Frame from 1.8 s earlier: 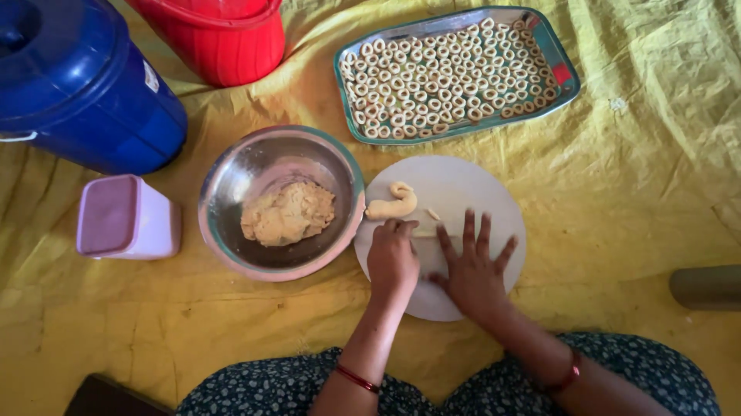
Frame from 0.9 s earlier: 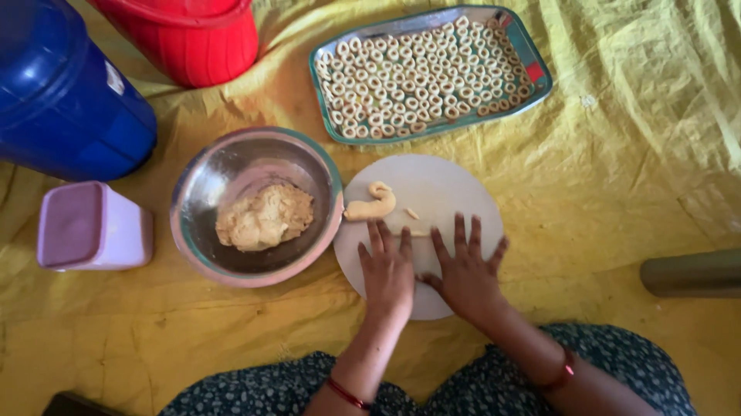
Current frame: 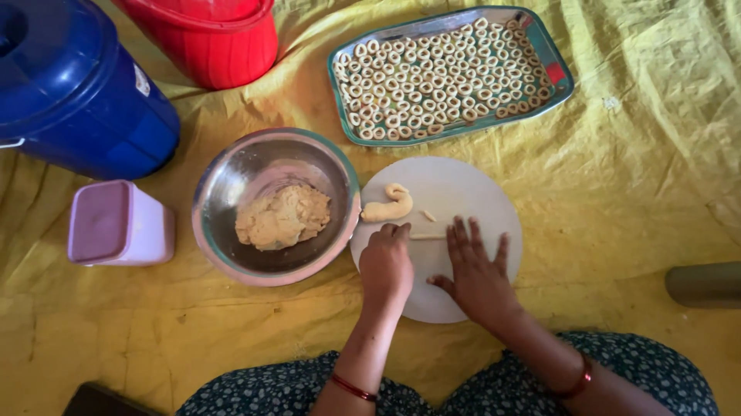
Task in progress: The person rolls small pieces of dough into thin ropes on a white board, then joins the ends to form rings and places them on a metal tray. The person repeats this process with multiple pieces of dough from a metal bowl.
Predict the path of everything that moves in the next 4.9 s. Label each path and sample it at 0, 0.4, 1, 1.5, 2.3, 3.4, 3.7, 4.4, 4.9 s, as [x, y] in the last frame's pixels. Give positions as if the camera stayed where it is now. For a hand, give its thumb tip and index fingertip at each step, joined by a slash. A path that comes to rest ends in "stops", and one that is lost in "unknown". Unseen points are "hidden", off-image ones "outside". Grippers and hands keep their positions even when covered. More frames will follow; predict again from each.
long dough rope / ring: [432, 237] [428, 241] [424, 236] [431, 241] [429, 227] [438, 219] [438, 218] [438, 228] [441, 226]
tiny dough scrap: [430, 216] [430, 216] [433, 223] [412, 190] stops
left hand: [396, 248]/[405, 224] [398, 247]/[405, 222] [398, 248]/[404, 222] [395, 246]/[404, 222] [401, 250]/[411, 224] [400, 250]/[413, 226] [401, 253]/[412, 226] [399, 249]/[411, 228] [406, 249]/[420, 222]
right hand: [430, 277]/[449, 227] [410, 291]/[423, 237] [412, 287]/[423, 240] [471, 233]/[445, 211] [421, 277]/[435, 224] [431, 265]/[456, 213] [433, 259]/[454, 210] [440, 268]/[471, 222] [441, 268]/[473, 228]

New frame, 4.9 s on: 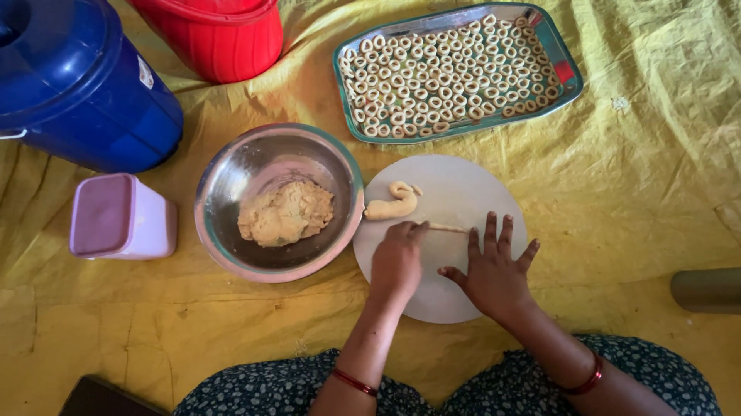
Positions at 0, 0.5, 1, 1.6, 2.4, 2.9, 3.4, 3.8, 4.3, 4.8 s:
long dough rope / ring: [445, 228] [446, 229] [444, 228] [434, 239] stops
left hand: [409, 249]/[423, 222] [418, 254]/[434, 222] [415, 250]/[433, 221] [387, 238]/[400, 204] [390, 237]/[403, 207] [393, 236]/[404, 210] [447, 256]/[458, 270] [427, 239]/[428, 233] [433, 235]/[427, 224] [432, 235]/[437, 234]
right hand: [444, 270]/[477, 230] [441, 269]/[473, 231] [445, 262]/[478, 221] [410, 289]/[430, 236] [411, 296]/[428, 240] [433, 270]/[440, 230] [465, 249]/[464, 247] [456, 254]/[453, 245] [454, 235]/[448, 228] [449, 242]/[447, 234]

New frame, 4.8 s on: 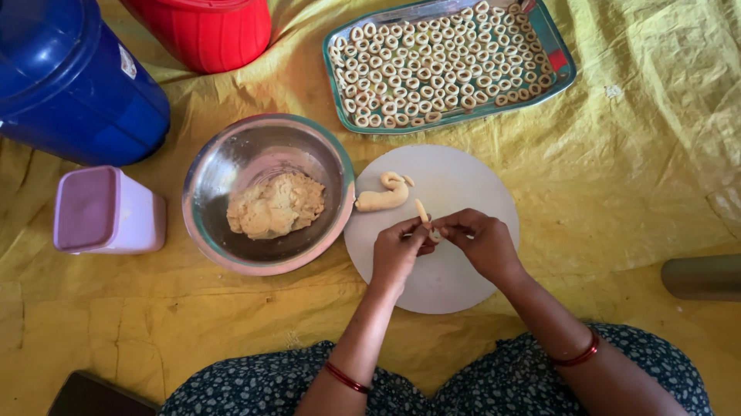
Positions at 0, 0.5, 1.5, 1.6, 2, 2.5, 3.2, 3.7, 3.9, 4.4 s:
long dough rope / ring: [431, 229] [434, 236] [431, 246] [431, 245] [440, 255] [435, 250] [429, 247] stops
short dough strip: hidden hidden hidden hidden [444, 226] [418, 200] stops
left hand: [426, 225]/[432, 223] [428, 230]/[434, 229] [435, 254]/[405, 219] [433, 254]/[407, 218] [440, 243]/[435, 230] [438, 244]/[433, 227] [432, 243]/[423, 222] [439, 242]/[428, 222] [431, 234]/[427, 222] [434, 239]/[432, 225]
right hand: [443, 231]/[442, 223] [441, 237]/[439, 211] [441, 239]/[430, 226] [440, 244]/[432, 223] [448, 225]/[442, 212] [445, 216]/[439, 186] [455, 212]/[450, 201] stops

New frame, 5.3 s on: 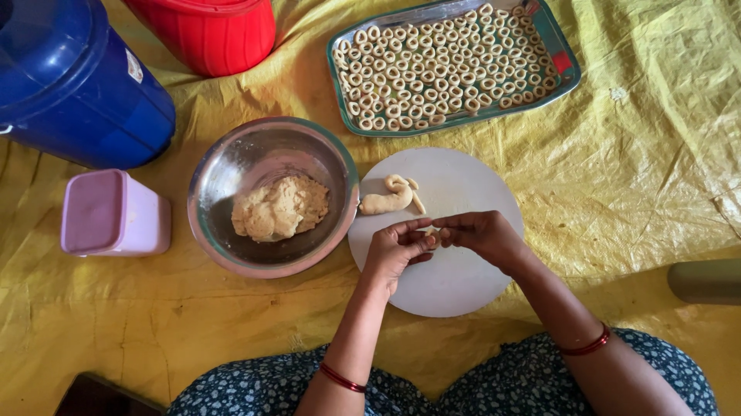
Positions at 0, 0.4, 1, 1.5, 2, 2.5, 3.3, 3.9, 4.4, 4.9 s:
long dough rope / ring: [433, 237] [434, 236] [434, 236] [435, 237] [438, 232] [469, 106] [459, 111] stops
left hand: [433, 239]/[431, 223] [432, 234]/[432, 223] [426, 228]/[432, 228] [426, 231]/[426, 219] [426, 227]/[428, 216] [418, 219]/[425, 211] [415, 217]/[425, 208] [416, 215]/[425, 206] [415, 215]/[425, 206] [392, 202]/[398, 191]
right hand: [444, 234]/[438, 225] [443, 239]/[438, 231] [447, 234]/[441, 224] [447, 235]/[441, 223] [450, 234]/[450, 230] [470, 108]/[472, 101] [475, 102]/[460, 108] [466, 103]/[463, 99] [461, 110]/[462, 102] [439, 164]/[435, 157]

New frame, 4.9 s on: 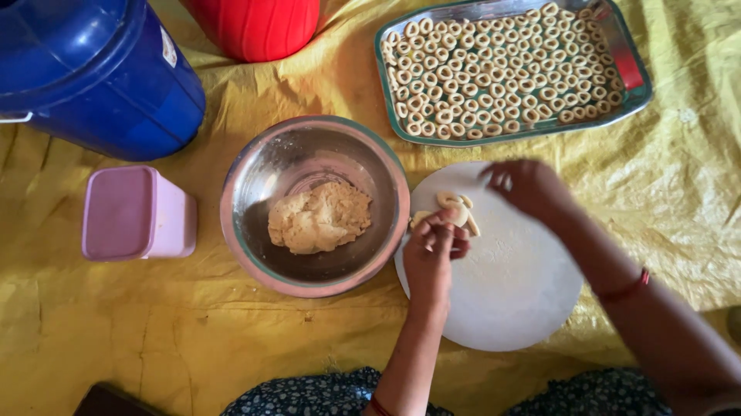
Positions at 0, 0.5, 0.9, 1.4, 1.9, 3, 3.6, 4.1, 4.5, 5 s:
short dough strip: [472, 225] [504, 250] [504, 249] [504, 248] [505, 248] hidden [497, 234] stops
left hand: [448, 227]/[454, 216] [436, 230]/[444, 220] [443, 235]/[451, 225] [446, 241]/[453, 238] stops
right hand: [491, 182]/[486, 174] [516, 256]/[512, 248] [476, 270]/[503, 216] [460, 280]/[496, 225] [457, 294]/[492, 240] [469, 270]/[499, 215] [477, 289]/[510, 237] [476, 282]/[507, 231] [485, 283]/[521, 236] [477, 286]/[509, 235]

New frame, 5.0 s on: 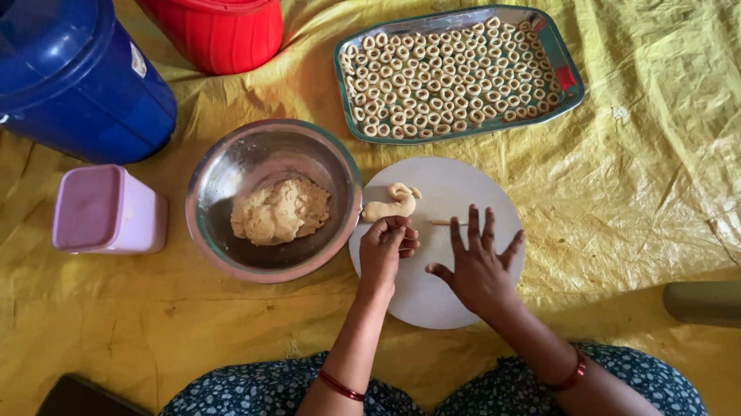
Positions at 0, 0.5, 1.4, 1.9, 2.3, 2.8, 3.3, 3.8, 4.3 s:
right hand: [431, 270]/[459, 221] [417, 275]/[438, 221] [408, 282]/[431, 225] [423, 289]/[455, 238] [419, 270]/[450, 217] [439, 273]/[469, 222] [428, 275]/[455, 220] [413, 272]/[437, 215] [415, 256]/[435, 207]

